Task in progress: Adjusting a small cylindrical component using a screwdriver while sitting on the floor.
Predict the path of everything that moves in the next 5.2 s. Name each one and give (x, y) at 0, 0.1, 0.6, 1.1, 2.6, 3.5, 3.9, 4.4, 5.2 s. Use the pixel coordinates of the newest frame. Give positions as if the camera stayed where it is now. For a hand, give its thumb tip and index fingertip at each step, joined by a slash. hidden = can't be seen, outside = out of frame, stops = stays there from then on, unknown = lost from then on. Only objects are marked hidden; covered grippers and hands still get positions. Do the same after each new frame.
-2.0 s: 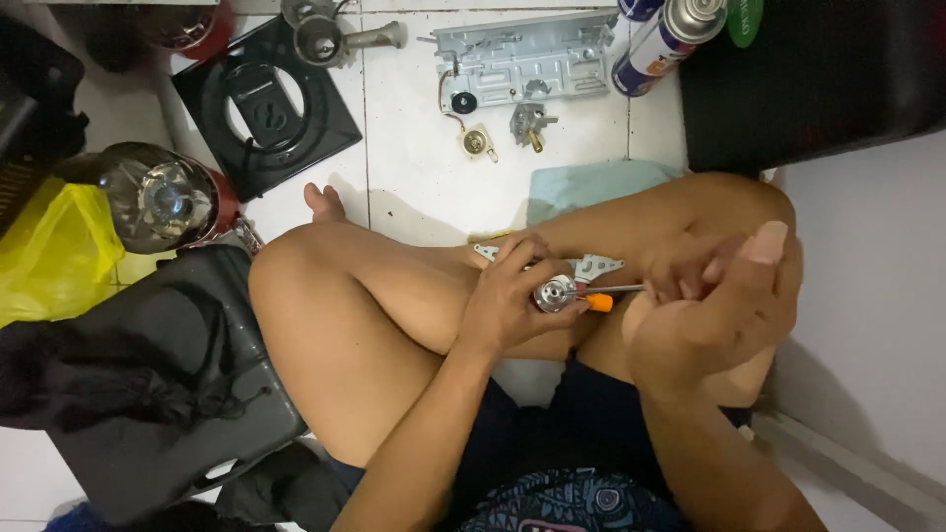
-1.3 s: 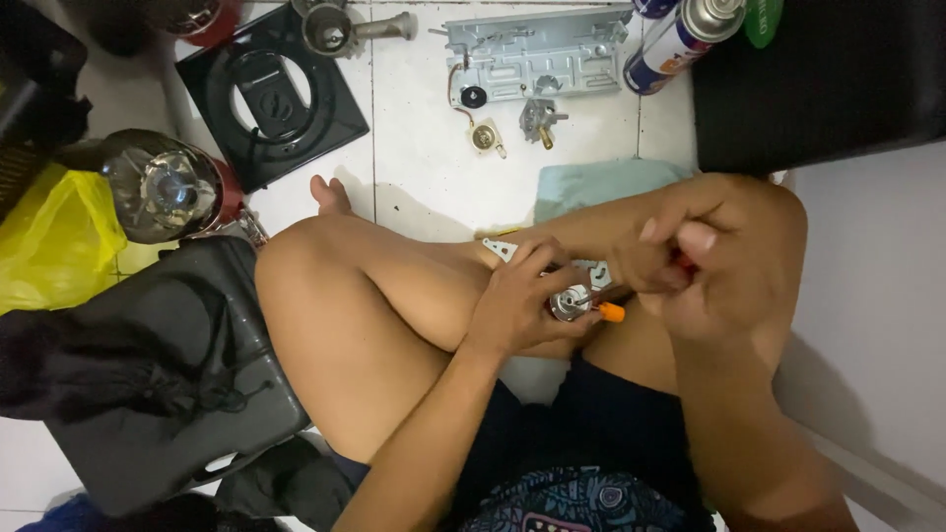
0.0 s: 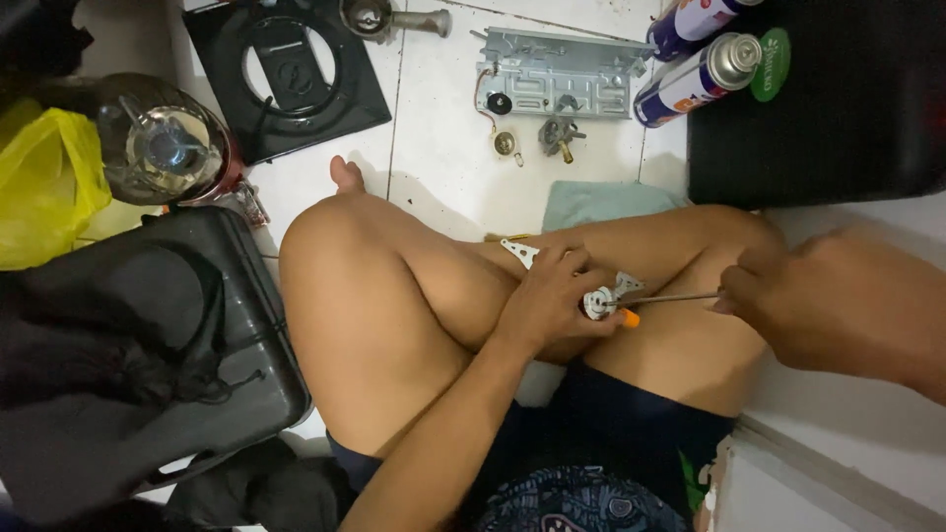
small red and silver camping stove with orange knob: (597, 301) (598, 302) (606, 305) (599, 294) (585, 273) (593, 274) (593, 276) (594, 278) (592, 270)
long screwdriver with red handle: (709, 296) (713, 303) (727, 312) (714, 310) (713, 306) (727, 296) (715, 298) stops
left hand: (617, 316)/(613, 279) (618, 316)/(615, 279) (628, 337)/(624, 277) (575, 314)/(598, 268) (582, 288)/(584, 240) (587, 281)/(586, 256) (576, 283)/(586, 257) (583, 286)/(590, 258) (594, 278)/(592, 247)
right hand: (737, 313)/(766, 297) (742, 314)/(778, 314) (755, 316)/(755, 310) (785, 323)/(765, 303) (732, 328)/(778, 331) (744, 310)/(787, 317) (742, 302)/(762, 344) (751, 331)/(753, 301) (742, 315)/(769, 325)

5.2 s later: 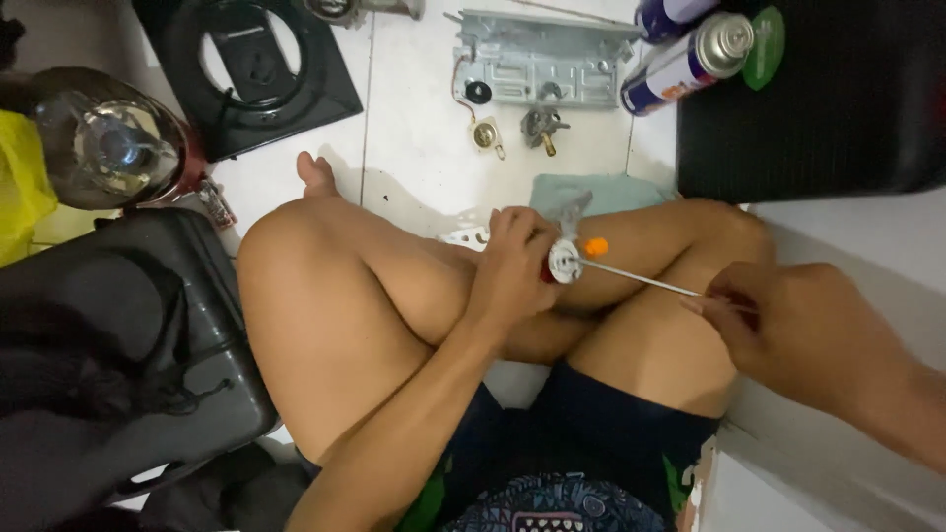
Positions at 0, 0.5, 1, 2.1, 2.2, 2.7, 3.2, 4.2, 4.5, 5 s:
small red and silver camping stove with orange knob: (562, 259) (562, 262) (561, 267) (564, 219) (558, 218) (577, 238) (579, 250) (569, 252) (546, 249) (561, 256)
long screwdriver with red handle: (689, 294) (678, 295) (681, 302) (662, 192) (651, 203) (645, 211) (636, 226) (628, 224) (603, 227) (661, 259)
left hand: (564, 267)/(562, 235) (550, 269)/(560, 245) (555, 271)/(560, 248) (594, 249)/(554, 218) (599, 245)/(557, 215) (617, 269)/(621, 194) (643, 280)/(637, 205) (616, 283)/(621, 211) (591, 267)/(586, 209) (571, 274)/(571, 229)
right hand: (711, 306)/(738, 316) (719, 333)/(711, 298) (695, 331)/(726, 320) (607, 246)/(624, 227) (591, 280)/(615, 234) (565, 262)/(588, 239) (546, 286)/(579, 244) (549, 291)/(577, 243) (536, 295)/(559, 251) (610, 298)/(628, 295)

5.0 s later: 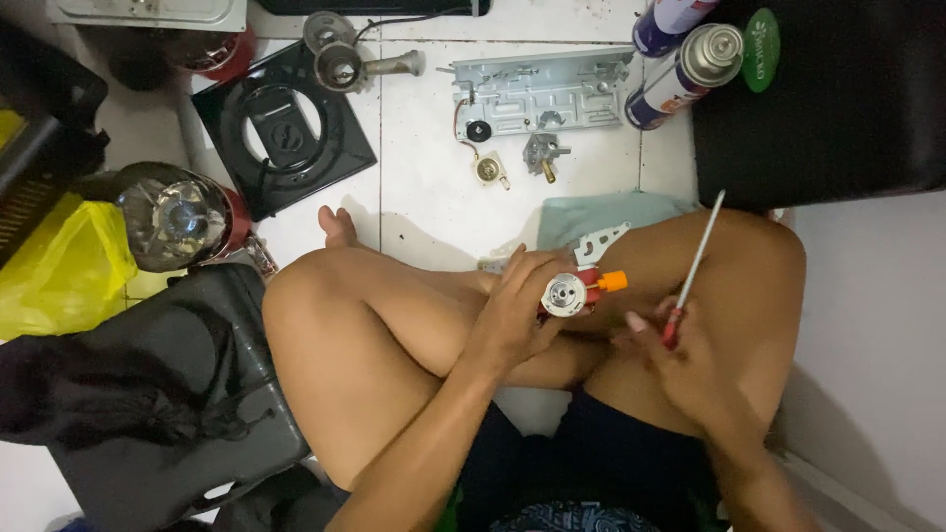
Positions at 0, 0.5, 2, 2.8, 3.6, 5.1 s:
long screwdriver with red handle: (687, 287) (716, 284) (736, 307) (693, 298) (673, 296) (635, 311)
left hand: (581, 309)/(574, 266) (601, 328)/(574, 260) (603, 296)/(577, 260) (605, 299)/(581, 261) (607, 298)/(584, 263) (611, 304)/(589, 273)
right hand: (634, 329)/(655, 325) (711, 320)/(706, 299) (782, 334)/(773, 302) (753, 318)/(729, 294) (724, 311)/(698, 288) (700, 324)/(684, 319)

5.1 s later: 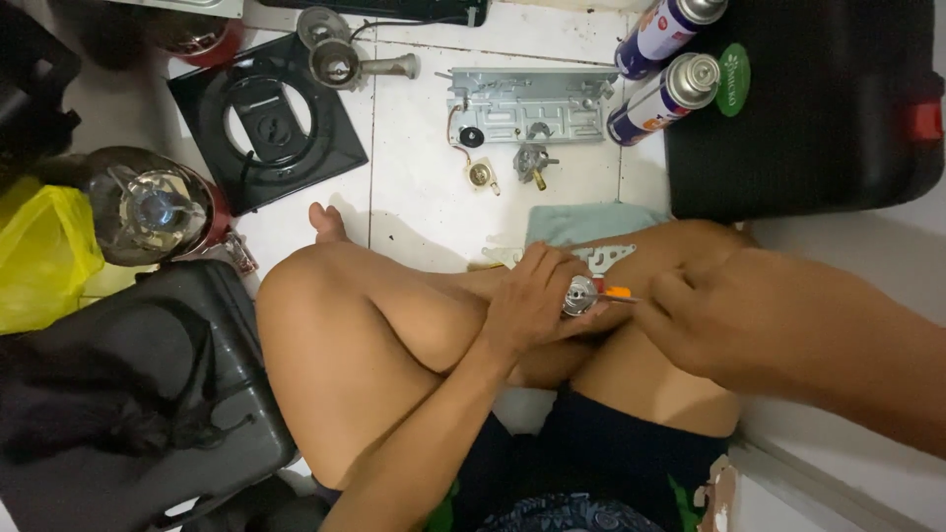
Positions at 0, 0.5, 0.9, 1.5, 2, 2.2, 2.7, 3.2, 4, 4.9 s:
small red and silver camping stove with orange knob: (581, 293) (583, 291) (581, 292) (580, 291) (578, 290) (577, 292) (577, 287) (566, 283) (563, 269) (559, 269)
long screwdriver with red handle: (633, 300) (628, 299) (626, 300) (626, 297) (625, 296) (619, 297) (667, 266) (437, 195) (603, 179) (643, 272)
left hand: (606, 296)/(587, 265) (605, 295)/(587, 266) (606, 296)/(587, 266) (605, 293)/(585, 266) (603, 292)/(584, 263) (601, 292)/(581, 262) (599, 290)/(579, 258) (603, 301)/(572, 253) (558, 268)/(560, 246) (541, 249)/(554, 237)
right hand: (693, 311)/(679, 307) (686, 308)/(680, 305) (681, 312)/(679, 311) (693, 313)/(685, 313) (693, 306)/(677, 298) (676, 305)/(655, 291) (713, 270)/(689, 246) (464, 193)/(464, 186) (624, 203)/(617, 180) (658, 288)/(659, 265)

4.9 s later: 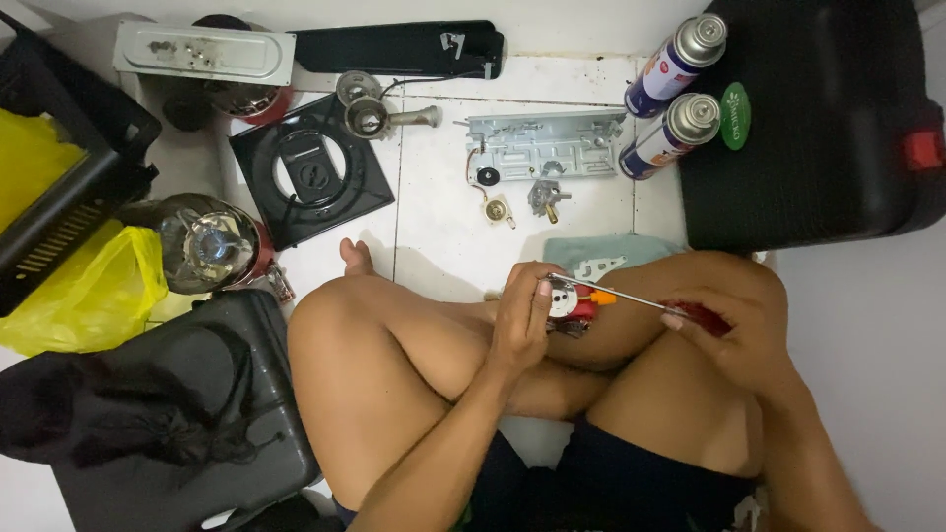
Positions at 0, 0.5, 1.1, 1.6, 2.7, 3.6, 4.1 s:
long screwdriver with red handle: (653, 304) (660, 302) (654, 309) (663, 309) (664, 312) (672, 313) (679, 316)
right hand: (669, 321)/(669, 298) (675, 325)/(678, 293) (673, 332)/(676, 307) (682, 334)/(686, 302) (690, 337)/(690, 305) (703, 339)/(696, 305) (706, 338)/(700, 303)

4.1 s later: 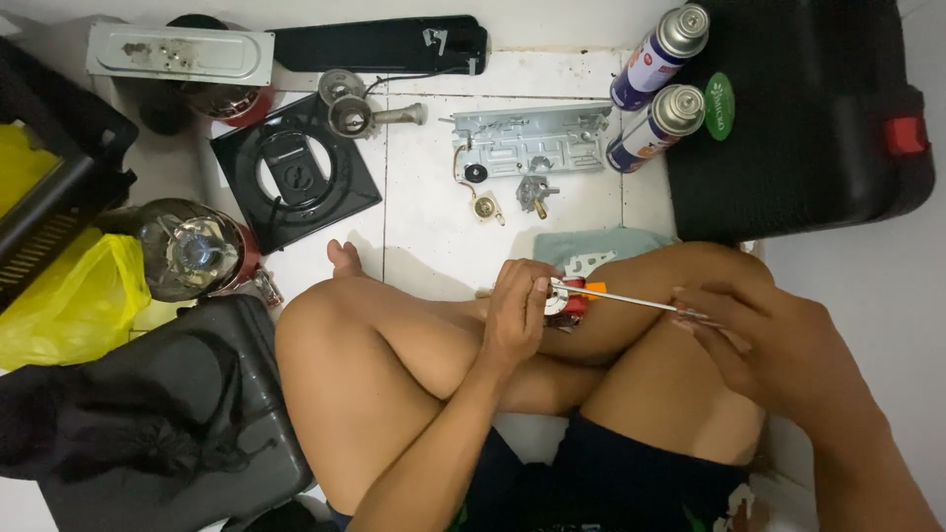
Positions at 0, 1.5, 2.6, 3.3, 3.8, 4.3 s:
long screwdriver with red handle: (665, 307) (709, 277) (690, 283) (676, 281) (681, 279) (696, 278)
left hand: (542, 279)/(557, 277) (559, 318)/(546, 275) (581, 328)/(570, 284) (581, 326)/(571, 281) (564, 314)/(564, 280) (554, 301)/(554, 283)
right hand: (692, 329)/(686, 294) (743, 274)/(792, 256) (702, 274)/(766, 234) (679, 275)/(748, 239) (692, 275)/(762, 240) (725, 267)/(788, 247)

